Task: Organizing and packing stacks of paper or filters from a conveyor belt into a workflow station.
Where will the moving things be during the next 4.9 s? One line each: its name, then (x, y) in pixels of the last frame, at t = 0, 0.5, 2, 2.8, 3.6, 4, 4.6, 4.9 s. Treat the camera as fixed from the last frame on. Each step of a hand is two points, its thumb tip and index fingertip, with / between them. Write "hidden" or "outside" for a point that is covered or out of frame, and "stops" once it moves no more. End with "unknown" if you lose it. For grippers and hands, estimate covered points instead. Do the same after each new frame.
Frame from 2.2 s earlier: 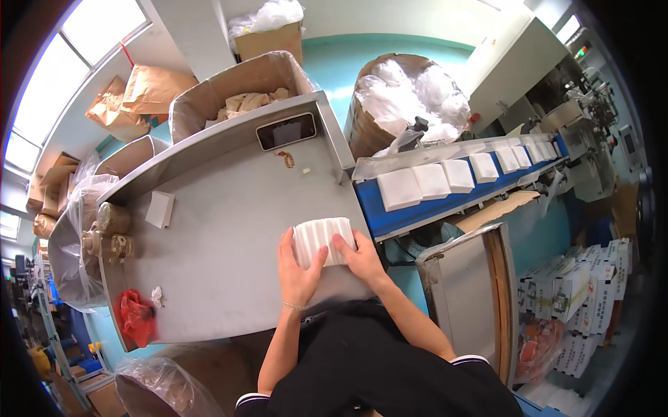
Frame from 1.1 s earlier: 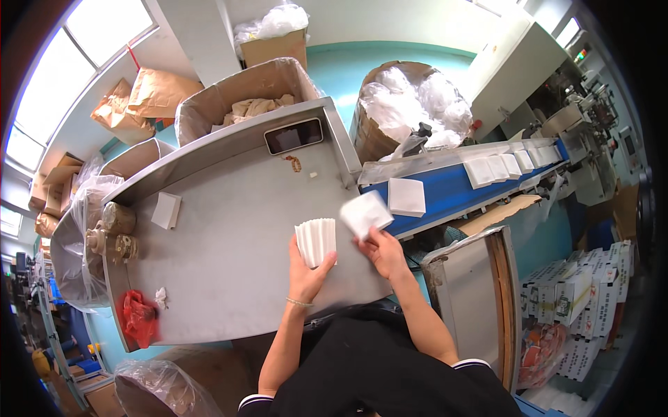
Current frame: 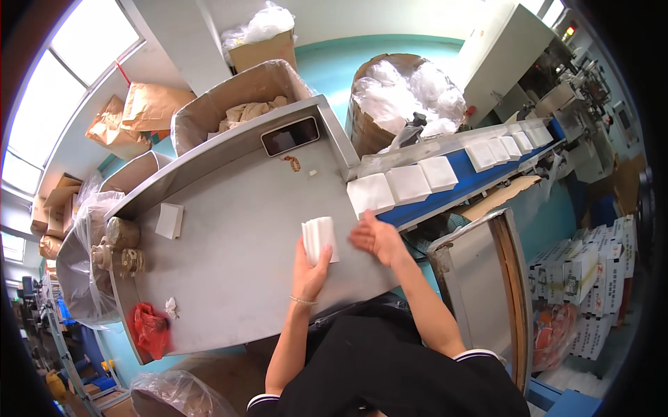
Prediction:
small stack of white napkins: (319, 240) (315, 233) (331, 208) (329, 196) hidden hidden hidden hidden
white napkin bundle: hidden (344, 237) (383, 197) stops
left hand: (327, 245)/(312, 232) (320, 242)/(311, 228) (325, 202)/(310, 186) (330, 205)/(325, 192) (372, 197)/(378, 177) (453, 249)/(464, 227) (453, 283)/(452, 261) (400, 254)/(388, 234)
right hand: (367, 213)/(361, 217) (345, 236)/(339, 233) unknown

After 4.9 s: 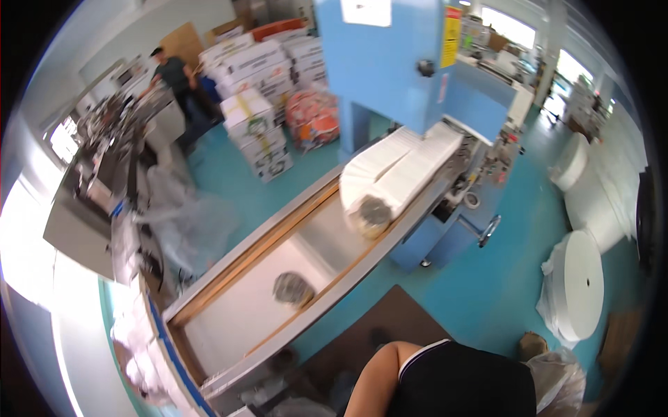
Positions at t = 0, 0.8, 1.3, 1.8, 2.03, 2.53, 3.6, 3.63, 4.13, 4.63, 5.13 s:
tape-wrapped cylindrical weight: (293, 290) (293, 290) (305, 270) (332, 204) hidden hidden hidden hidden hidden hidden hidden
left hand: (231, 405)/outside outside (309, 276)/(284, 270) (295, 301)/(295, 303) outside outside outside outside outside outside outside
right hand: outside (339, 243)/(348, 232) (359, 189)/(357, 185) (304, 232)/(301, 224) (236, 336)/(227, 331) (188, 376)/(181, 368) outside outside outside outside outside

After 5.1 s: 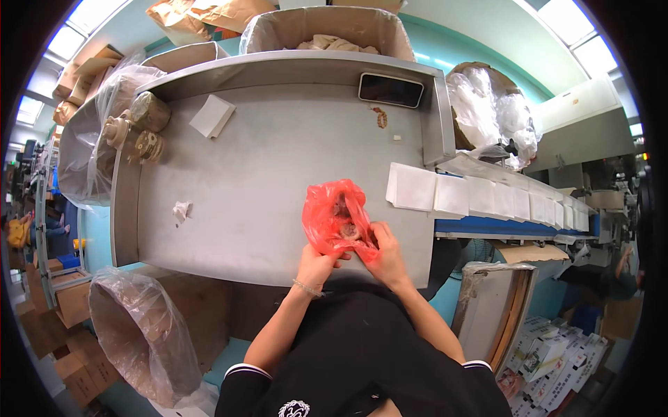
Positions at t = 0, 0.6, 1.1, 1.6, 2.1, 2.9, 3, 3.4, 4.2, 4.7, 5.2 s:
red plastic bag with food: (337, 218) (342, 206) (342, 203) (348, 196) (348, 196) (347, 203) (348, 196) (331, 246) (339, 227) (335, 220) (351, 197)
left hand: (341, 242)/(343, 238) (342, 239)/(342, 230) (337, 232)/(338, 230) (344, 227)/(345, 218) (344, 229)/(345, 224) (326, 280)/(304, 261) (297, 276)/(272, 263) (306, 280)/(289, 277) (326, 280)/(309, 271) (321, 277)/(303, 265) (360, 245)/(333, 215)
right hand: (358, 243)/(366, 226) (352, 236)/(362, 215) (354, 238)/(355, 216) (362, 233)/(363, 209) (363, 236)/(357, 220) (368, 241)/(366, 219) (368, 248)/(362, 224) (372, 272)/(358, 271) (389, 229)/(369, 236) (368, 250)/(365, 235) (372, 252)/(388, 218)

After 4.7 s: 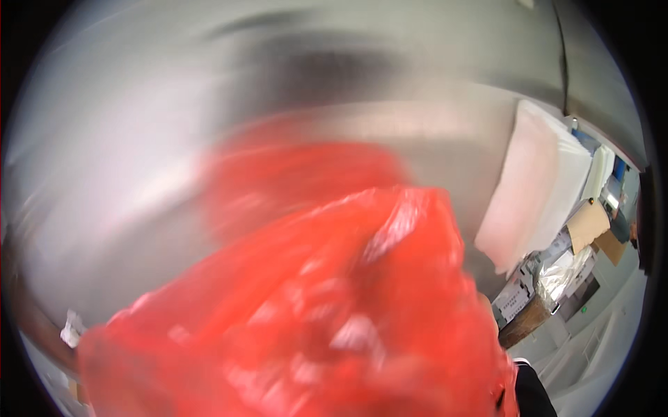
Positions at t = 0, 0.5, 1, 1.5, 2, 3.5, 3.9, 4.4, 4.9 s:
red plastic bag with food: (313, 318) outside (70, 327) hidden hidden hidden hidden hidden hidden
crumpled white tissue: (72, 328) (72, 328) (72, 328) (81, 321) (158, 385) hidden hidden hidden hidden
tape-wrapped cylindrical weight: hidden hidden hidden hidden hidden (452, 378) (452, 378) (453, 369) (490, 351)
left hand: (309, 333)/(271, 325) (391, 340)/(307, 325) (119, 331)/(75, 298) (80, 309)/(75, 310) (179, 357)/(145, 353) (41, 236)/(37, 202) (495, 345)/(508, 342) (445, 371)/(463, 368) (455, 371)/(462, 360)
right hand: (415, 377)/(405, 338) (416, 344)/(463, 271) (181, 351)/(110, 286) (262, 328)/(243, 300) (199, 362)/(178, 353) (448, 307)/(457, 307) (475, 371)/(471, 373) (442, 380)/(448, 383) (429, 390)/(427, 392)

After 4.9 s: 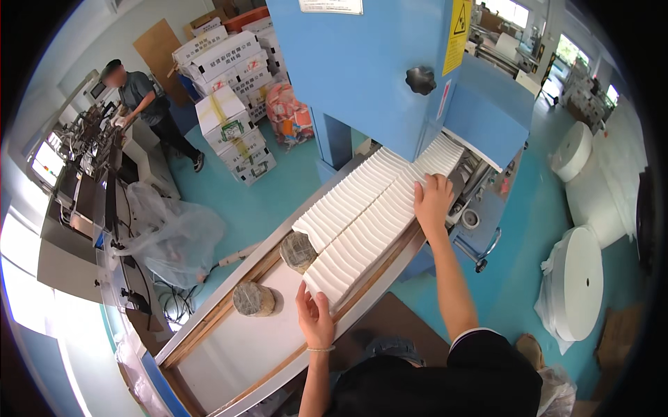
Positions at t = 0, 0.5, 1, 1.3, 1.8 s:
long row of white napkins: (365, 238) (351, 249) (261, 342) outside outside
left hand: (319, 294)/(306, 283) (317, 306)/(305, 296) (239, 358)/(231, 356) outside outside
right hand: (417, 184)/(425, 177) (400, 200)/(408, 196) (300, 321)/(305, 291) (232, 410)/(218, 383) outside

